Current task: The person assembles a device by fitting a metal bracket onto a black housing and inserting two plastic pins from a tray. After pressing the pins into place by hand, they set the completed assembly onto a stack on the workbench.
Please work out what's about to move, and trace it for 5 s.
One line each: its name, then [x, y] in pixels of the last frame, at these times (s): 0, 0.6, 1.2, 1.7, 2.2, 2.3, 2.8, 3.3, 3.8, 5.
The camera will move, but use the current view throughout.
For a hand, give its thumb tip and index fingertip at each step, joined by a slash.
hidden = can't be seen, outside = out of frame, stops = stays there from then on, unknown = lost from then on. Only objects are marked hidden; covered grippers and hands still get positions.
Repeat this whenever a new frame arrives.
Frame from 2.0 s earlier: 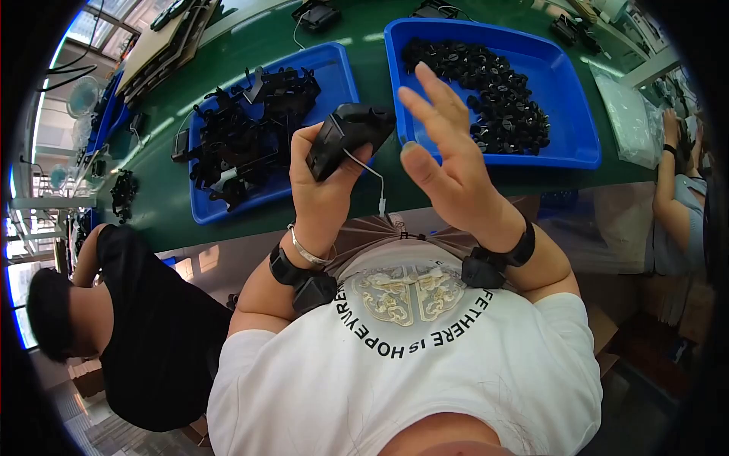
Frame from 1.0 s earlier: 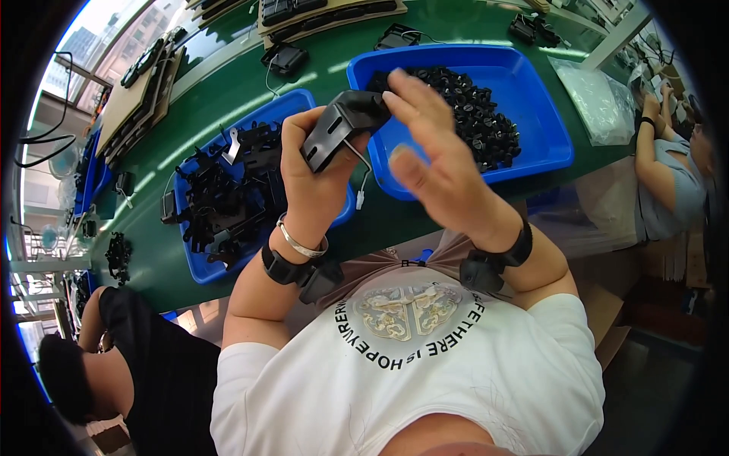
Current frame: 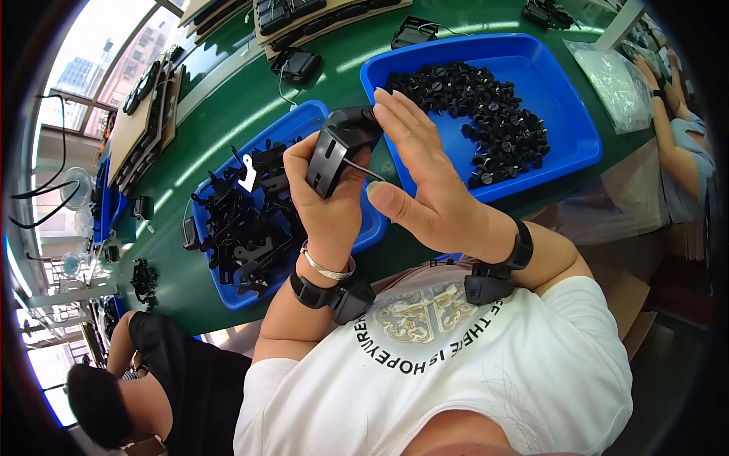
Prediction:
black housing with bracket and white cable: [344, 146] [345, 146] [359, 145] [404, 156] [410, 149] [405, 151] [412, 150] [418, 155] [419, 154] [499, 9]
left hand: [365, 158]/[326, 139] [364, 160]/[329, 138] [380, 170]/[347, 136] [402, 174]/[376, 130] [349, 156]/[364, 116] [344, 154]/[361, 118] [354, 157]/[365, 123] [360, 163]/[367, 127] [361, 162]/[365, 125] [424, 199]/[415, 153]
right hand: [368, 206]/[384, 117] [384, 191]/[399, 106] [423, 144]/[410, 105] [440, 160]/[426, 113] [456, 143]/[431, 111] [451, 147]/[426, 114] [446, 139]/[423, 110] [449, 142]/[424, 115] [450, 136]/[422, 114] [505, 0]/[503, 8]

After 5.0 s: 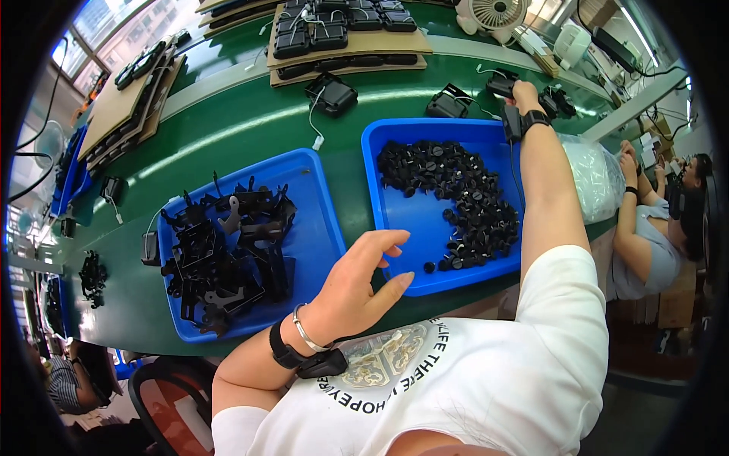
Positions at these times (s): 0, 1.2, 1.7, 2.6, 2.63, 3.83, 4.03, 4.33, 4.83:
black housing with bracket and white cable: [502, 84] hidden hidden [522, 103] stops
black housing with white cable: hidden hidden outside [398, 168] [397, 189] [357, 385] [322, 387] [305, 374] [313, 330]
black metal bracket: hidden hidden hidden hidden hidden hidden hidden [305, 209] [392, 323]
left hand: [403, 278]/[405, 235] [387, 260]/[392, 245] [389, 260]/[393, 247] [385, 243]/[391, 228] [374, 242]/[391, 227] [362, 419]/[371, 363] [329, 416]/[332, 362] [299, 388]/[303, 339] [295, 330]/[300, 297]
right hand: [513, 80]/[508, 86] outside outside [394, 195]/[370, 140] [395, 206]/[371, 159] [218, 214]/[218, 205] [254, 190]/[256, 182] [302, 204]/[304, 200] [416, 345]/[387, 312]

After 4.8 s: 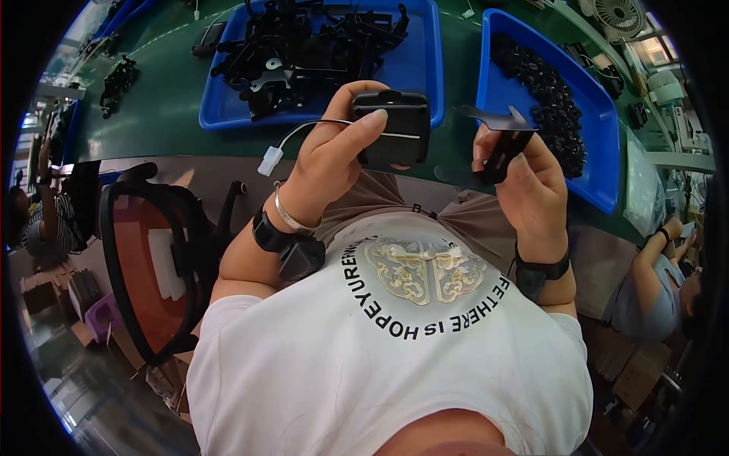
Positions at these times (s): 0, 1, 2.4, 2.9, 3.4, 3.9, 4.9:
black housing with white cable: [391, 128] [413, 138] [416, 115] [415, 128] [409, 137] [410, 136] [414, 129]
black metal bracket: [501, 137] [462, 146] [418, 171] [416, 184] [413, 190] [419, 186] [422, 182]
black knob screw pin: hidden hidden hidden [482, 138] [457, 146] [459, 144] [460, 134]
left hand: [377, 110]/[389, 91] [403, 109]/[404, 101] [412, 124]/[395, 72] [420, 151]/[403, 84] [423, 158]/[401, 92] [428, 157]/[408, 97] [433, 149]/[406, 90]
right hand: [525, 166]/[493, 129] [474, 151]/[452, 144] [534, 112]/[533, 98] [489, 146]/[492, 118] [461, 158]/[467, 135] [457, 152]/[468, 139] [463, 122]/[465, 121]

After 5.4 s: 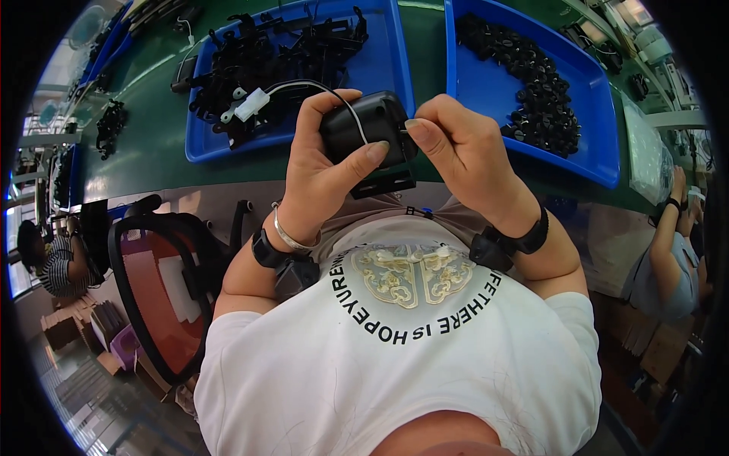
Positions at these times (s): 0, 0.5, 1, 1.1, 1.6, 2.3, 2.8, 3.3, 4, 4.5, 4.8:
black housing with white cable: [366, 133] [364, 130] [366, 135] [365, 137] [370, 137] [368, 133] [373, 136] [376, 141] [374, 134] [386, 143] [382, 135]
black metal bracket: [383, 182] [381, 181] [382, 184] [382, 187] [387, 189] [387, 180] [392, 185] [394, 189] [392, 185] [405, 186] [402, 183]
black knob screw pin: [412, 129] [412, 125] [412, 133] [411, 135] [416, 133] [415, 130] [422, 137] [420, 139] [424, 135] [431, 140] [431, 135]
left hand: [386, 150]/[354, 96] [382, 145]/[350, 96] [387, 154]/[355, 99] [388, 156]/[356, 100] [392, 155]/[358, 100] [390, 153]/[357, 97] [394, 155]/[360, 101] [399, 163]/[366, 107] [395, 156]/[360, 101] [404, 164]/[372, 108] [406, 159]/[371, 101]
right hand: [409, 129]/[419, 125] [417, 131]/[414, 110] [411, 135]/[420, 127] [411, 136]/[423, 134] [421, 131]/[420, 123] [421, 126]/[425, 121] [427, 135]/[425, 123] [424, 136]/[428, 140] [430, 142]/[433, 123] [427, 142]/[432, 137] [442, 131]/[441, 133]

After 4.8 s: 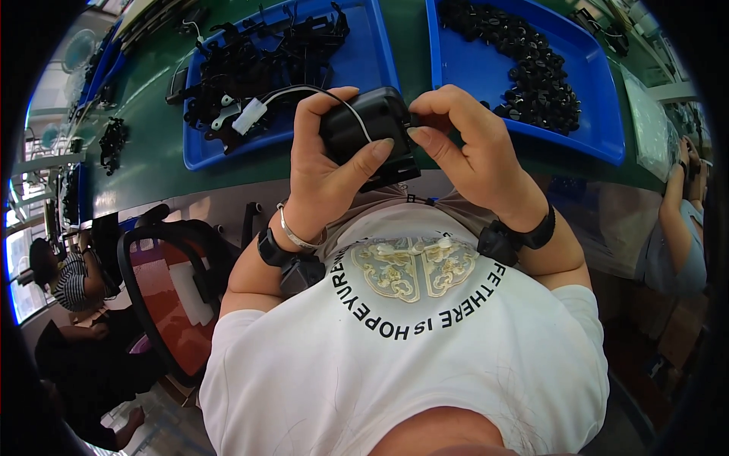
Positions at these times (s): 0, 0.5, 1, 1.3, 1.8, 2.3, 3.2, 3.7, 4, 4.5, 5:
black housing with white cable: [364, 127] [368, 134] [383, 130] [383, 119] [355, 101] [359, 95] [371, 95] [369, 101] [369, 101] [370, 99] [388, 96]
black metal bracket: [390, 173] [393, 181] [403, 178] [427, 129] [414, 123] [402, 118] [413, 102] [412, 102] [411, 102] hidden hidden
black knob screw pin: [413, 121] [419, 130] [405, 114] [394, 107] [369, 85] [368, 82] [379, 84] [378, 90] [378, 89] [379, 87] hidden
left hand: [391, 149]/[351, 94] [393, 154]/[352, 98] [389, 145]/[382, 111] [399, 140]/[387, 106] [382, 114]/[362, 82] [380, 112]/[360, 81] [390, 113]/[372, 81] [387, 117]/[370, 85] [390, 117]/[374, 87] [391, 116]/[374, 83] [408, 120]/[385, 87]
right hand: [423, 116]/[425, 118] [406, 132]/[416, 113] [415, 158]/[408, 103] [411, 151]/[413, 83] [385, 202]/[378, 113] [377, 170]/[386, 91] [389, 156]/[391, 88] [387, 157]/[393, 91] [378, 178]/[385, 114] [395, 115]/[407, 83] [409, 98]/[404, 71]

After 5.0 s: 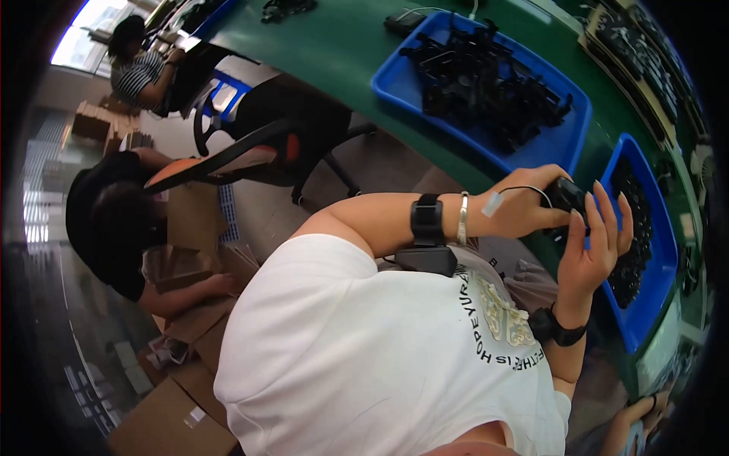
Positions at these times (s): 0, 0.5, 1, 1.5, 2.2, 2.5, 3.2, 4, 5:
black housing with white cable: [568, 196] [581, 180] [554, 184] [571, 196] [576, 204] [587, 197] [561, 230] [567, 222] [571, 213]
black metal bracket: hidden hidden hidden hidden [569, 240] [590, 221] [574, 201] [573, 180] [582, 187]
black knob screw pin: hidden hidden hidden [582, 195] [586, 204] [592, 181] hidden hidden hidden
left hand: [569, 222]/[569, 189] [580, 206]/[572, 175] [560, 209]/[564, 179] [573, 217]/[580, 188] [577, 228]/[583, 201] [586, 210]/[591, 185] [564, 234]/[574, 208] [566, 207]/[575, 193] [572, 220]/[579, 184]
right hand: [581, 211]/[593, 195] [594, 190]/[599, 172] [575, 200]/[579, 187] [582, 218]/[601, 198] [592, 232]/[602, 216] [601, 234]/[625, 214] [622, 233]/[627, 221] [594, 250]/[607, 236] [593, 238]/[586, 241]

